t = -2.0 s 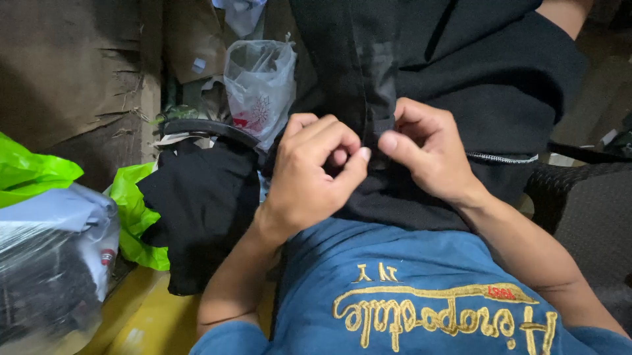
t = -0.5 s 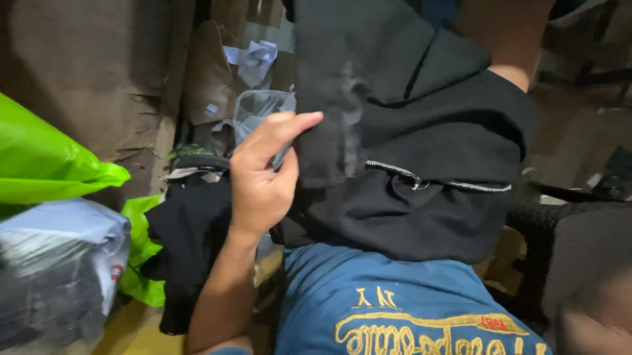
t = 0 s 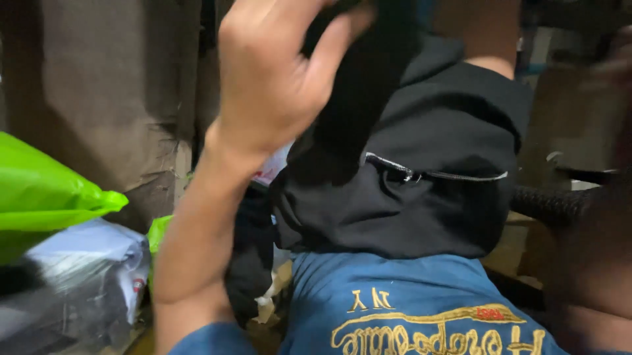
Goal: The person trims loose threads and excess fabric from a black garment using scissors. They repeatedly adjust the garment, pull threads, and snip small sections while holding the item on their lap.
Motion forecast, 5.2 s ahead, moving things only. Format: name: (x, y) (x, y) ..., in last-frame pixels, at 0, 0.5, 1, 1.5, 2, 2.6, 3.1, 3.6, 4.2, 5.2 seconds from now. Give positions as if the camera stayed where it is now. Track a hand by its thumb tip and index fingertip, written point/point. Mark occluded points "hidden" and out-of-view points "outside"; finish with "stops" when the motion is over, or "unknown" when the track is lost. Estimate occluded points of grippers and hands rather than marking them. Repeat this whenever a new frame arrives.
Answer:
black trousers: (360, 84) (369, 140) (349, 171) (363, 159) (365, 161) (372, 168) (354, 132) (359, 134) (356, 128) (333, 117)
left hand: (353, 14)/(338, 16) outside (342, 89)/(345, 104) unknown
right hand: (561, 159)/(562, 62) (432, 173)/(418, 139) (403, 214)/(404, 217) (411, 210)/(407, 195) (426, 206)/(410, 189) (412, 186)/(415, 195) (402, 186)/(413, 196) (411, 180)/(417, 183) (423, 164)/(428, 174) (370, 179)/(340, 148)

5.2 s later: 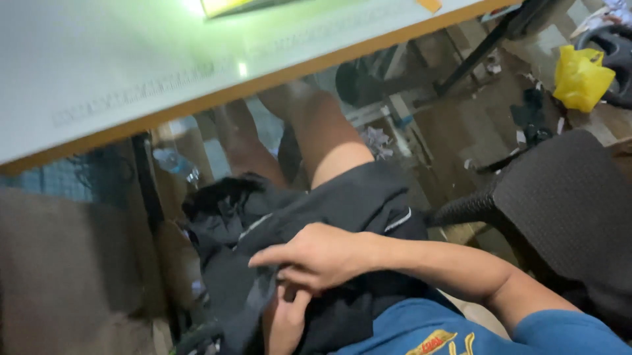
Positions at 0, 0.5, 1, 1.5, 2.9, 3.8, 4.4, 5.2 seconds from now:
black trousers: (252, 242) (262, 242) (271, 240) (269, 245) (269, 246) (261, 244) (264, 245) (268, 251)
left hand: (309, 289)/(307, 285) (322, 288)/(317, 287) (322, 281)/(316, 286) (310, 280)/(312, 278) (317, 279)/(316, 272) (303, 261)/(307, 266) (291, 252)/(301, 255) (314, 269)/(310, 266)
right hand: (286, 277)/(254, 267) (281, 265)/(282, 267) (309, 261)/(316, 266) (310, 288)/(311, 270) (318, 275)/(318, 270) (329, 230)/(332, 244) (329, 257)/(336, 260) (331, 249)/(331, 250)

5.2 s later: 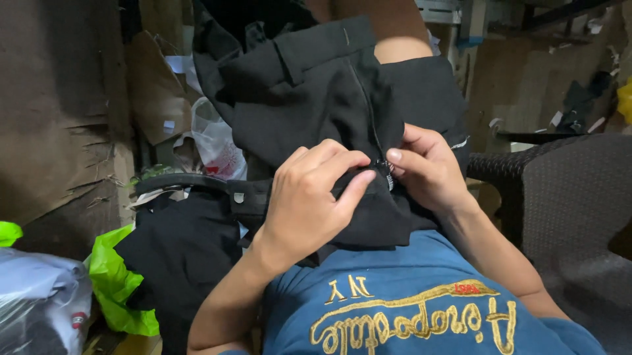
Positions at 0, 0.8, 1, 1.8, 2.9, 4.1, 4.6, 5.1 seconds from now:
black trousers: (311, 123) (326, 114) (320, 110) (321, 122) (395, 75) (297, 118) (356, 137) (318, 144)
left hand: (371, 172)/(366, 166) (350, 173)/(348, 177) (339, 179)/(332, 188) (354, 188)/(346, 196) (424, 136)/(408, 128) (200, 149)/(206, 94) (405, 32)/(364, 84) (358, 51)/(328, 119)
right hand: (388, 154)/(383, 155) outside outside (374, 188)/(378, 189) (469, 97)/(447, 55) (397, 157)/(388, 165) (443, 176)/(399, 89) (383, 135)/(379, 137)

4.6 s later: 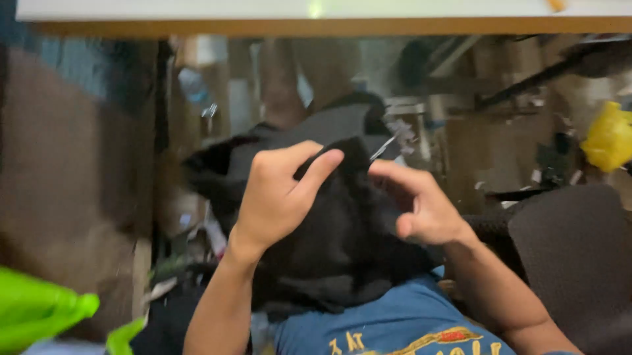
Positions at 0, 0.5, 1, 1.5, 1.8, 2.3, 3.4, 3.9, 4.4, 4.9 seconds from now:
black trousers: (321, 212) (301, 220) (297, 203) (296, 188) (296, 188) (296, 196) (308, 179) (312, 171) (305, 182) (307, 191)
left hand: (339, 148)/(322, 178) (313, 160)/(302, 202) (333, 169)/(321, 194) (356, 222)/(327, 226) (331, 221)/(327, 225) (335, 234)/(329, 241) (327, 237)/(321, 254) (351, 259)/(340, 269) (371, 268)/(363, 273) (362, 271)/(355, 275)
right hand: (394, 234)/(358, 175) (350, 209)/(349, 210) (350, 217)/(345, 214) (351, 209)/(349, 212) (352, 212)/(366, 220) (349, 233)/(351, 224) (340, 209)/(331, 225) (336, 229)/(328, 246) (347, 248)/(341, 253) (337, 230)/(355, 241)

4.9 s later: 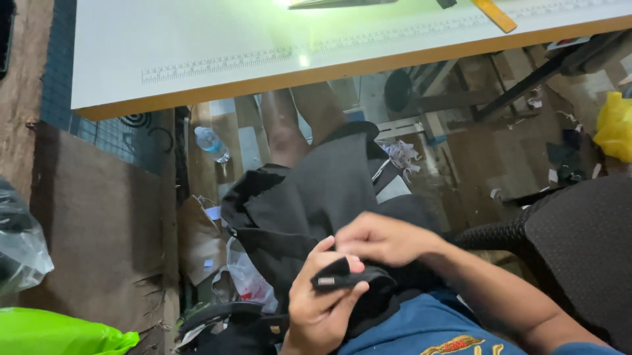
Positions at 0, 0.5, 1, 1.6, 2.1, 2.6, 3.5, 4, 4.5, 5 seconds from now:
black trousers: (306, 217) (313, 219) (318, 216) (316, 217) (319, 207) (310, 213) (317, 207) (322, 206) (329, 205) (331, 208)
large metal scissors: (351, 2) (351, 2) outside outside outside (446, 155) (393, 160) (430, 174) (438, 212) (375, 156)
left hand: (363, 282)/(358, 286) (369, 281)/(356, 290) (375, 283)/(368, 290) (380, 282)/(368, 292) (374, 275)/(365, 283) (310, 269)/(310, 259) (305, 284)/(313, 266) (342, 264)/(338, 272) (358, 266)/(351, 277) (375, 270)/(368, 277)
right hand: (340, 250)/(360, 258) (342, 9)/outside (355, 14)/outside outside outside (415, 169)/(406, 147) (361, 183)/(338, 171) (416, 197)/(405, 166) (417, 212)/(412, 215) (336, 156)/(339, 168)

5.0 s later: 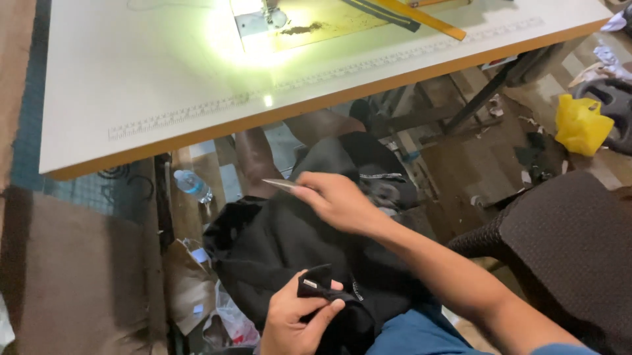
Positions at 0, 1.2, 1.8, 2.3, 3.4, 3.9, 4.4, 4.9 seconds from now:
black trousers: (296, 242) (266, 263) (265, 263) (265, 264) (266, 265) (267, 264) (264, 265) (259, 268)
large metal scissors: (316, 192) (389, 272) (380, 276) (374, 283) (380, 282) (376, 286) (377, 279) (333, 294)
left hand: (340, 300)/(336, 307) (317, 309)/(315, 304) (313, 314)/(313, 310) (319, 311)/(318, 300) (318, 316)/(318, 307) (320, 316)/(320, 311) (316, 312)/(316, 314) (283, 305)/(280, 319)
right hand: (298, 191)/(303, 201) (369, 298)/(379, 270) (361, 301)/(368, 274) (365, 307)/(368, 278) (365, 310)/(372, 281) (360, 311)/(369, 283) (363, 305)/(356, 272) (310, 298)/(304, 289)

